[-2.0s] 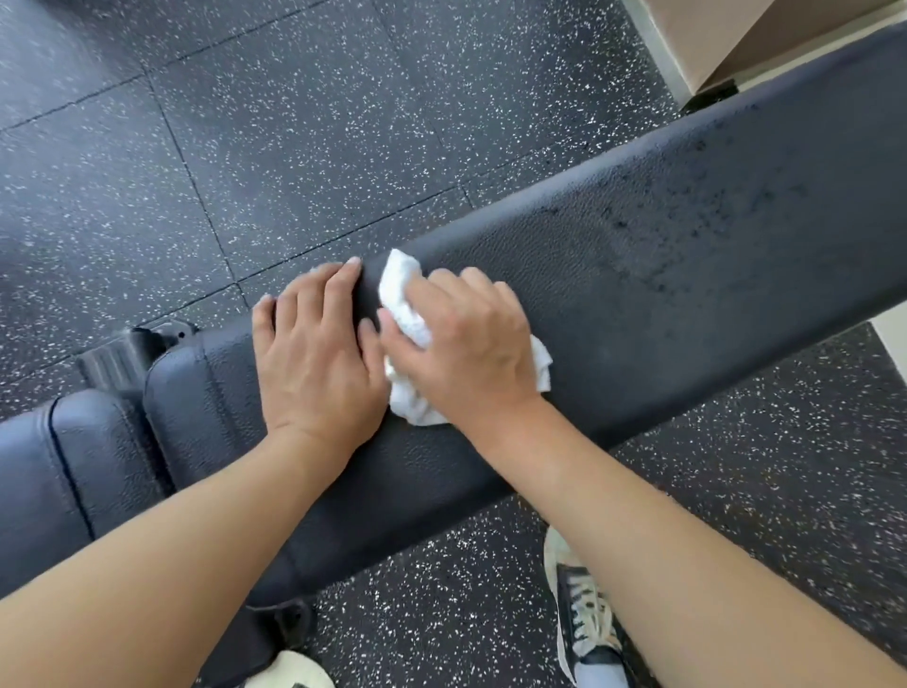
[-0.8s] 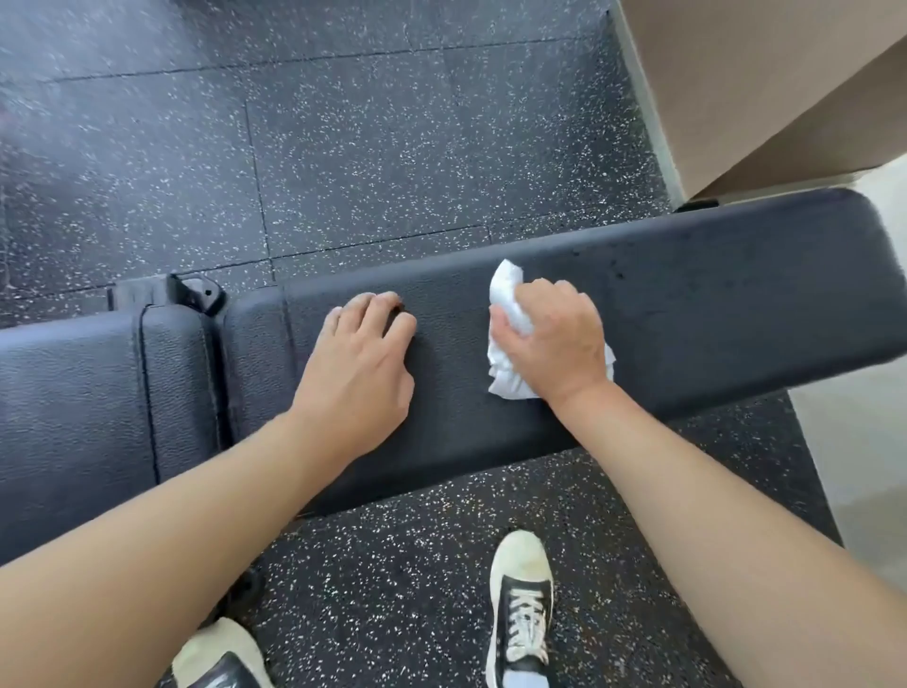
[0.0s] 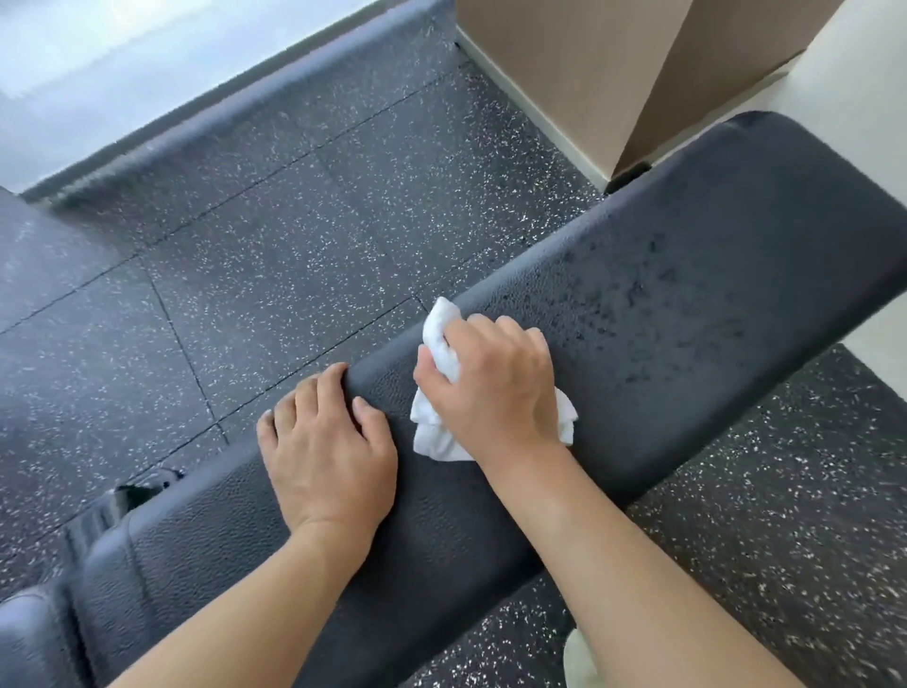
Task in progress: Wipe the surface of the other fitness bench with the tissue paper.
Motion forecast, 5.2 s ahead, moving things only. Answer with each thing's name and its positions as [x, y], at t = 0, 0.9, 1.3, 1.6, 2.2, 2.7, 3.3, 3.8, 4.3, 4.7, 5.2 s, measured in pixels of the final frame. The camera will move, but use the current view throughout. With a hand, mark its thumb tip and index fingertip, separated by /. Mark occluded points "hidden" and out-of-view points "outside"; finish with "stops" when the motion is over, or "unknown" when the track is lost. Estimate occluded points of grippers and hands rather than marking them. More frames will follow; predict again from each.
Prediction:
crumpled white tissue paper: [453, 380] [410, 343] [459, 485] [511, 354] [576, 308] [497, 315] [455, 383] [413, 429] [585, 373] [423, 452] [494, 364]
left hand: [356, 404]/[339, 374] [357, 404]/[338, 377] [358, 407]/[341, 377] [359, 404]/[341, 376] [357, 406]/[338, 377] [358, 406]/[339, 377] [355, 407]/[334, 377] [352, 405]/[334, 377] [358, 404]/[337, 377] [352, 404]/[335, 371] [403, 413]/[417, 348]
right hand: [431, 346]/[457, 350] [388, 306]/[413, 311] [423, 449]/[451, 449] [489, 317]/[517, 337] [564, 270]/[589, 293] [469, 288]/[493, 281] [422, 360]/[439, 348] [393, 391]/[419, 387] [579, 334]/[602, 361] [402, 412]/[432, 428] [461, 339]/[486, 336]

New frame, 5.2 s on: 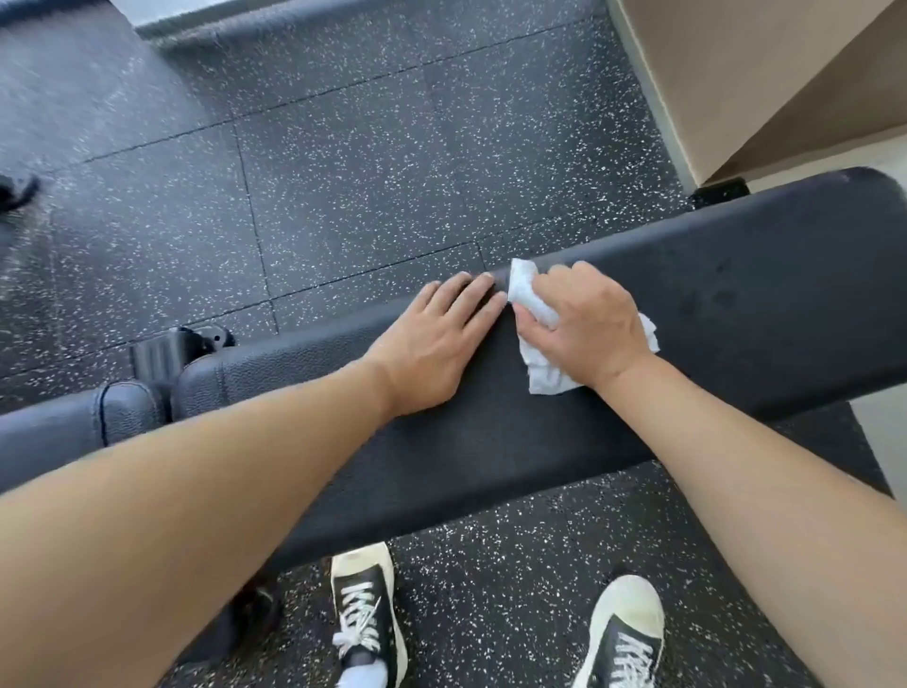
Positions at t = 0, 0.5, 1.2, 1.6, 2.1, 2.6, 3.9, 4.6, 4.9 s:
crumpled white tissue paper: [547, 326] [706, 428] [637, 243] [688, 226] [687, 357] [654, 240] [807, 216] [863, 201] [719, 255]
left hand: [459, 342]/[484, 293] [578, 275]/[559, 248] stops
right hand: [526, 297]/[547, 301] [686, 394]/[717, 417] [630, 208]/[643, 212] [684, 195]/[699, 210] [659, 325]/[684, 322] [650, 209]/[668, 210] [806, 187]/[824, 208] [871, 167]/[874, 189] [719, 227]/[729, 225]

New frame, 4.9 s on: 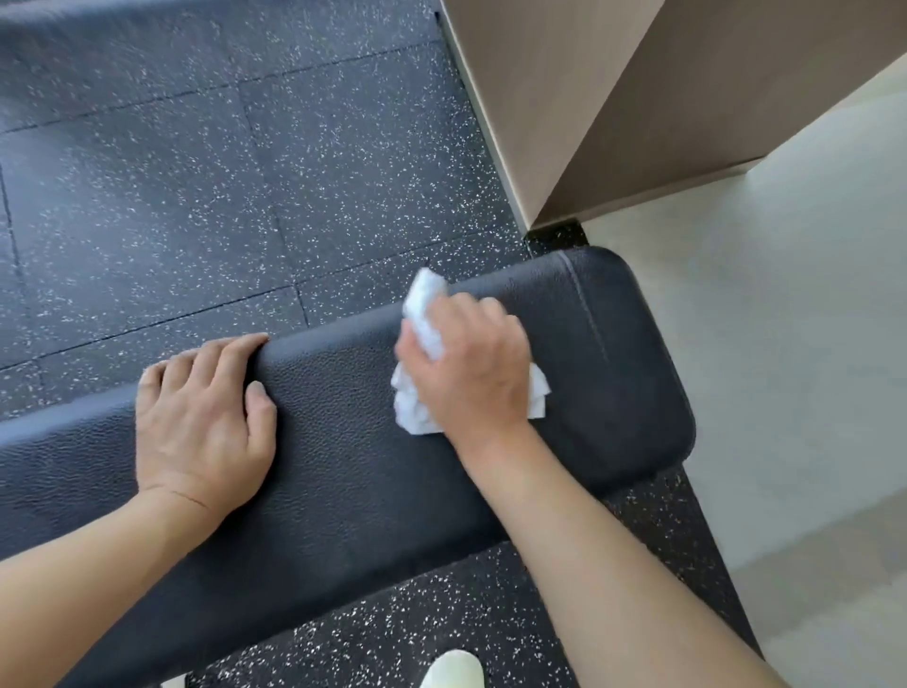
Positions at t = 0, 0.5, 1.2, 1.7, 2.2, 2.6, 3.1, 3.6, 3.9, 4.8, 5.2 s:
crumpled white tissue paper: [431, 353] [592, 361] [494, 425] [619, 436] [621, 399] [565, 249] [571, 427] [421, 464] [71, 552] outside outside
left hand: [256, 385]/[251, 343] [256, 383]/[252, 341] [304, 403]/[344, 345] [394, 302]/[388, 333] [392, 304]/[391, 314] [392, 302]/[386, 316] [389, 303]/[383, 329] [263, 437]/[274, 371] outside outside outside
right hand: [425, 322]/[444, 317] [593, 325]/[609, 351] [490, 394]/[512, 406] [620, 402]/[645, 436] [616, 351]/[638, 384] [562, 216]/[574, 229] [560, 391]/[584, 408] [421, 435]/[443, 445] [43, 521]/[96, 510] outside outside

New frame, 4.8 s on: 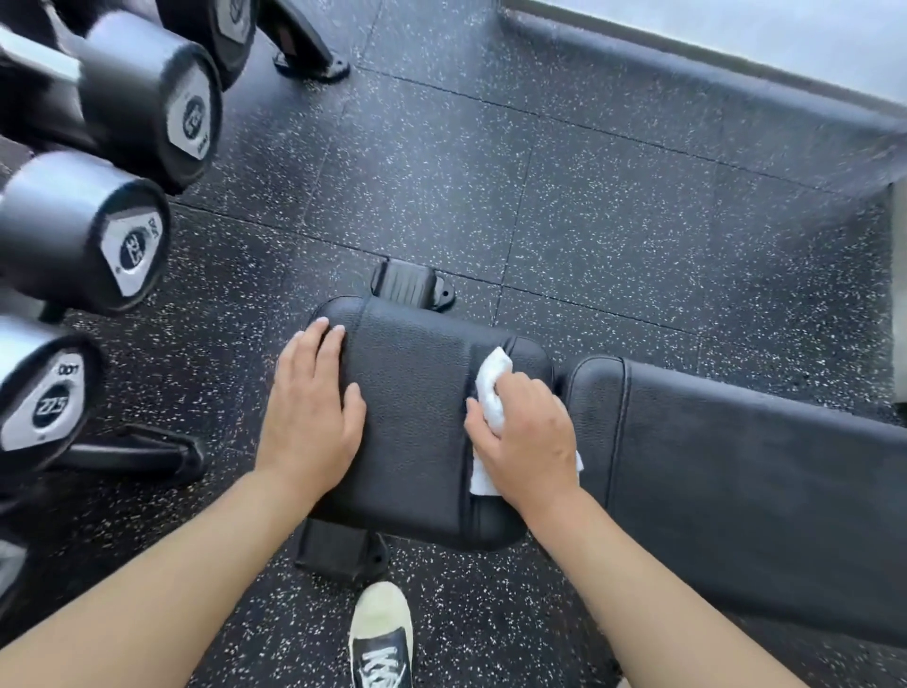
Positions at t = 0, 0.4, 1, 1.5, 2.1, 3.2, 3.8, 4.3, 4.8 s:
crumpled white tissue paper: [495, 421] [422, 390] [468, 318] [363, 293] [382, 301] [285, 429] [281, 441] [443, 315] [488, 330]
left hand: [351, 387]/[333, 335] [342, 329]/[312, 307] [340, 334]/[312, 311] [342, 338]/[309, 316] [339, 338]/[309, 315] [288, 482]/[290, 494] [285, 491]/[284, 492] [415, 327]/[401, 305] [440, 324]/[437, 316]
right hand: [479, 399]/[503, 412] [407, 362]/[433, 368] [445, 302]/[468, 307] [343, 271]/[367, 282] [366, 276]/[388, 290] [224, 461]/[257, 449] [224, 467]/[259, 452] [425, 288]/[453, 306] [486, 307]/[502, 311]

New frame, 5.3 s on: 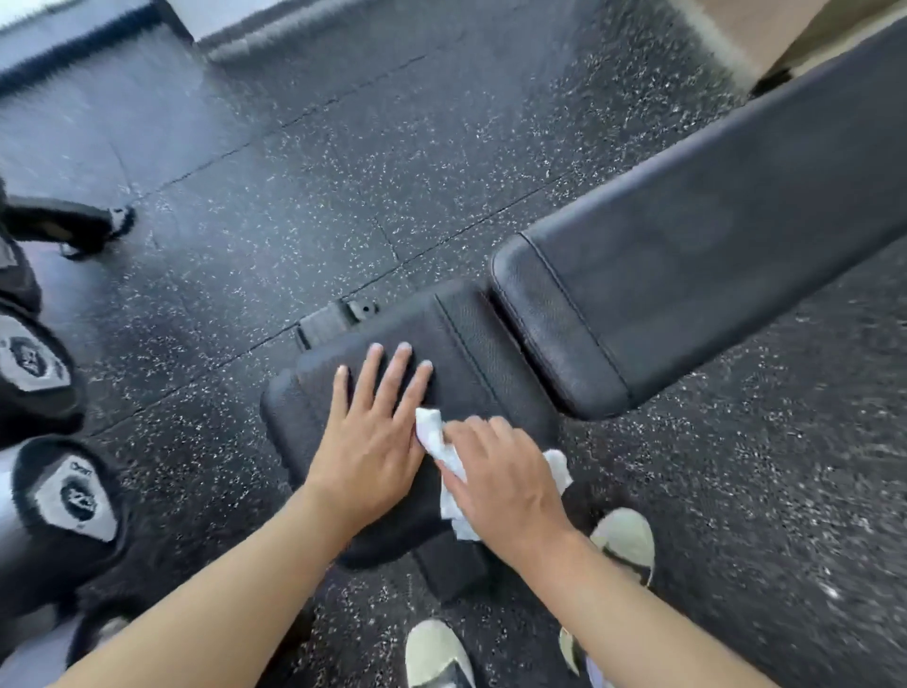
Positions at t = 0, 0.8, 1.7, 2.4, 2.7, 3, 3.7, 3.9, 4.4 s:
crumpled white tissue paper: [459, 472] [441, 543] [508, 487] [565, 329] [637, 379] [611, 309] [745, 332] [726, 345] [705, 373]
left hand: [421, 426]/[417, 368] [438, 448]/[463, 389] [437, 448]/[464, 388] [438, 451]/[461, 389] [438, 455]/[465, 390] [439, 456]/[460, 394] [672, 274]/[700, 233] stops
right hand: [442, 468]/[454, 440] [448, 520]/[468, 521] [539, 480]/[533, 482] [569, 307]/[574, 303] [636, 360]/[648, 359] [622, 282]/[627, 295] [772, 324]/[766, 331] [755, 348]/[757, 348] [729, 368]/[719, 373]

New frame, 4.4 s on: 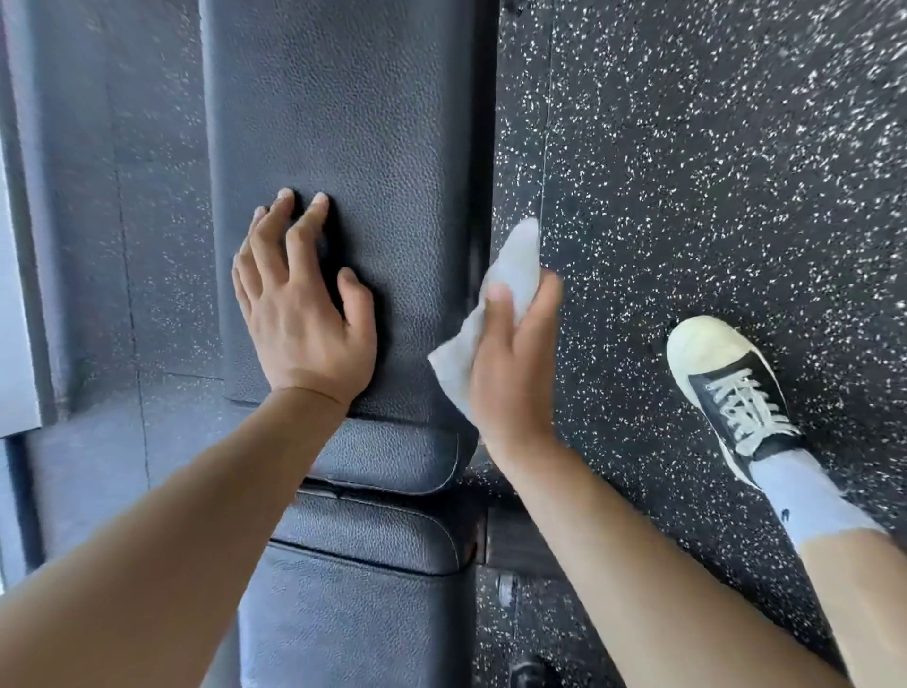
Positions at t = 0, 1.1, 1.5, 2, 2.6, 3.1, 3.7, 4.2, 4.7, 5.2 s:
crumpled white tissue paper: [489, 315] [471, 165] outside [478, 145] [475, 8] outside outside outside outside outside
left hand: [343, 273]/[314, 202] [346, 277]/[311, 207] [351, 275]/[318, 211] [354, 279]/[322, 212] outside outside outside outside outside outside
right hand: [500, 285]/[504, 290] [487, 132]/[500, 152] outside [504, 74]/[511, 108] outside outside outside outside outside outside

